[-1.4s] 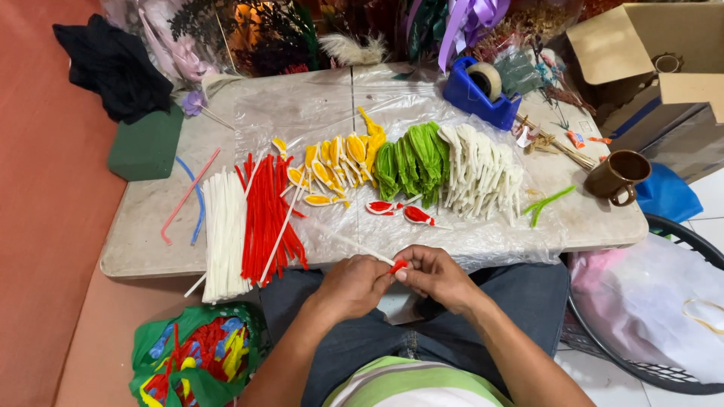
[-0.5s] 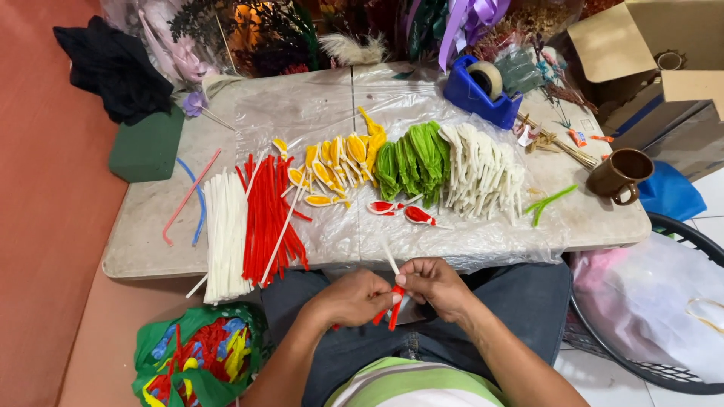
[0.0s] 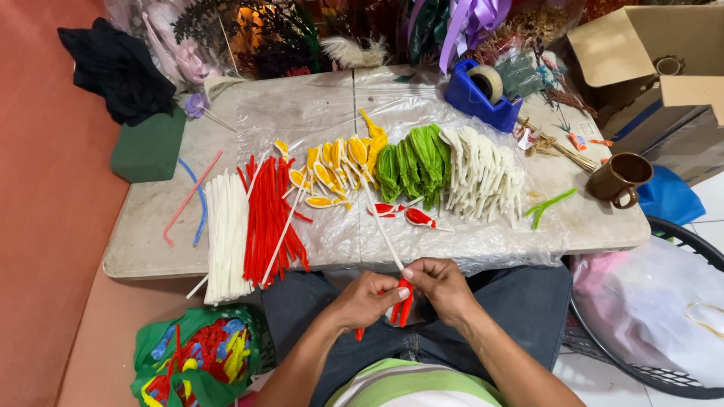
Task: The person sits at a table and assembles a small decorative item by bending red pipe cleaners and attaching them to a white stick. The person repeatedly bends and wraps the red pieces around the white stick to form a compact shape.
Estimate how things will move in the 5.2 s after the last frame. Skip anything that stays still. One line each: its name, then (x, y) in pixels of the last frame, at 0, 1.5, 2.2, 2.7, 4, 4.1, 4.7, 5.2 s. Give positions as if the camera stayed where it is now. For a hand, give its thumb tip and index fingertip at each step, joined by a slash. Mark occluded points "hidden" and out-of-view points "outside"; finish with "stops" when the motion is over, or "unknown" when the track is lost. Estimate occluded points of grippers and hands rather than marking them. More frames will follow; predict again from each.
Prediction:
white pipe cleaner stick with red strands: (405, 285) (409, 283) (412, 286) (410, 284) (412, 286) (416, 284) (418, 288) (431, 280)
short red pipe cleaner piece: (361, 330) (387, 258) (395, 256) (401, 259) (402, 255) (399, 258) (404, 263) (400, 258)
left hand: (404, 290)/(395, 305) (397, 266)/(395, 251) (400, 257)/(395, 252) (402, 263)/(405, 254) (405, 265)/(404, 260) (402, 266)/(403, 261) (406, 262)/(407, 259) (403, 257)/(393, 262)
right hand: (405, 272)/(404, 277) (407, 280)/(407, 283) (414, 282)/(413, 284) (411, 279)/(410, 283) (413, 281)/(409, 284) (416, 279)/(413, 282) (418, 282)/(416, 286) (431, 273)/(428, 278)

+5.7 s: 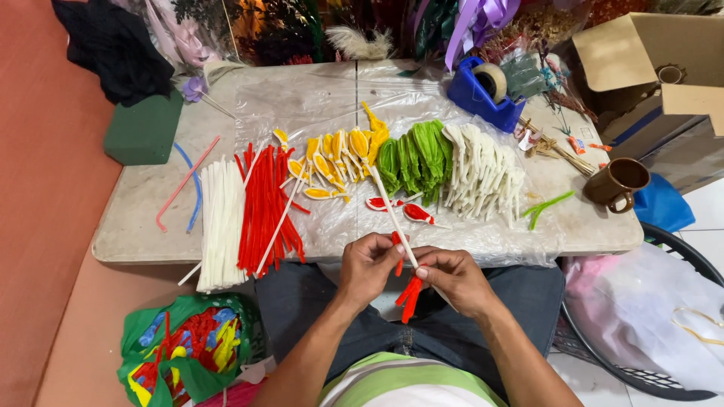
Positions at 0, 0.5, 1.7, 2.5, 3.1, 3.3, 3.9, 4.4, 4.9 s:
white pipe cleaner stick with red strands: (416, 275) (427, 274) (417, 276) (423, 266) (403, 258) (404, 259) (404, 262) stops
short red pipe cleaner piece: (397, 246) (399, 247) (393, 252) (385, 237) (404, 251) (404, 250) (402, 254) stops
left hand: (404, 248)/(397, 254) (404, 256)/(397, 250) (388, 251)/(395, 240) (372, 233)/(378, 224) (401, 249)/(403, 245) (400, 254)/(398, 246) (400, 259)/(399, 260) (401, 267)/(404, 271) (402, 264)/(405, 264)
right hand: (417, 270)/(414, 273) (425, 268)/(423, 272) (414, 271)/(412, 273) (423, 258)/(420, 262) (399, 258)/(395, 259) (405, 257)/(402, 257) (406, 259)/(405, 259) (407, 262)/(405, 263) (411, 265)/(411, 259)

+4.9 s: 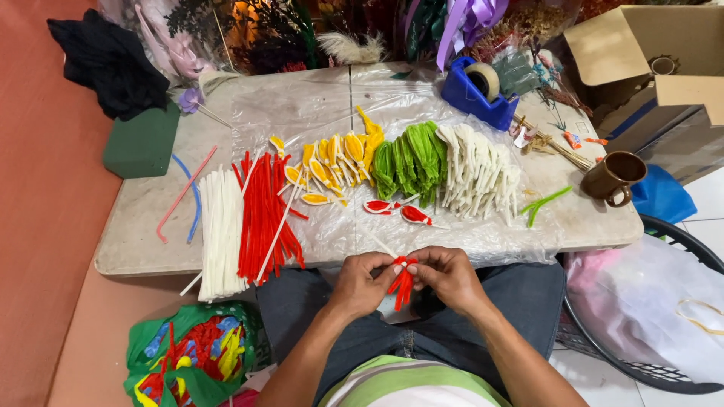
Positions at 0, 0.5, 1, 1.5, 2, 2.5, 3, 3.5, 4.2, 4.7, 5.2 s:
white pipe cleaner stick with red strands: (403, 269) (404, 270) (402, 268) (392, 263) (384, 270) (388, 256) (390, 254) (385, 254) (402, 278) (403, 282) (418, 267)
left hand: (399, 268)/(403, 268) (398, 273)/(402, 273) (401, 272)/(402, 272) (393, 258)/(390, 268) (386, 272)/(383, 283) (389, 255)/(394, 266) (400, 253)/(409, 247) (391, 252)/(396, 253) (407, 286)/(392, 299) (408, 291)/(393, 303) (419, 273)/(426, 293)
right hand: (409, 268)/(409, 262) (409, 267)/(409, 260) (406, 267)/(406, 261) (400, 271)/(392, 258) (451, 232)/(451, 232) (413, 241)/(409, 227) (408, 255)/(405, 254) (413, 259)/(412, 264) (409, 241)/(402, 249) (398, 248)/(391, 253) (431, 220)/(420, 224)

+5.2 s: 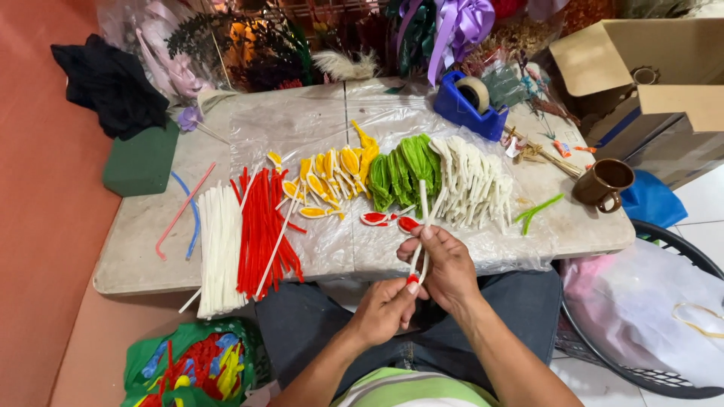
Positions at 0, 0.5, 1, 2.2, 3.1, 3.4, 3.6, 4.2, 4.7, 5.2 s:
white pipe cleaner stick with red strands: (414, 277) (408, 279) (414, 272) (411, 274) (404, 276) (405, 271) (406, 270) (401, 263) (404, 268) (409, 268)
left hand: (415, 282)/(423, 302) (414, 281)/(394, 300) (410, 274)/(414, 285) (408, 280)/(404, 287) (401, 279)/(401, 281) (399, 276)/(400, 278) (398, 274)/(398, 277) (396, 265)/(400, 269) (395, 271)/(397, 271) (405, 274)/(407, 271)
right hand: (425, 230)/(414, 234) (408, 257)/(397, 263) (422, 249)/(410, 253) (440, 236)/(430, 251) (407, 271)/(408, 265) (411, 265)/(413, 270) (412, 268)/(408, 270) (412, 263)/(408, 255) (411, 270)/(414, 277) (411, 262)/(416, 277)

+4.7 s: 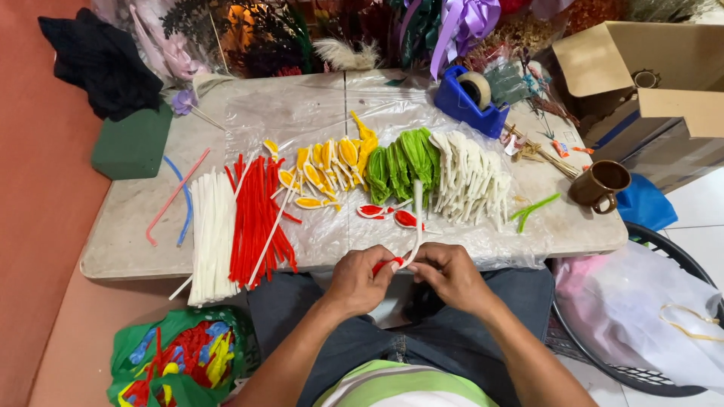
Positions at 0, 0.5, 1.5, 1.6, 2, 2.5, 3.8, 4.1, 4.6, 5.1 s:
white pipe cleaner stick with red strands: (400, 262) (406, 262) (405, 256) (405, 259) (400, 257) (406, 261) (406, 278) (406, 276) stops
left hand: (392, 265)/(394, 265) (402, 268)/(404, 265) (400, 259)/(406, 258) (404, 261)/(411, 261) (400, 261)/(401, 259) (404, 263)/(406, 253) (408, 285)/(396, 275) (401, 286)/(398, 281) (396, 275)/(396, 276) (395, 281)/(395, 282)
right hand: (408, 265)/(411, 272) (408, 256)/(412, 272) (405, 255)/(424, 274) (408, 255)/(423, 278) (409, 241)/(420, 261) (409, 258)/(410, 263) (404, 266)/(408, 269) (401, 266)/(405, 266) (403, 274)/(408, 274) (405, 278)/(404, 275)

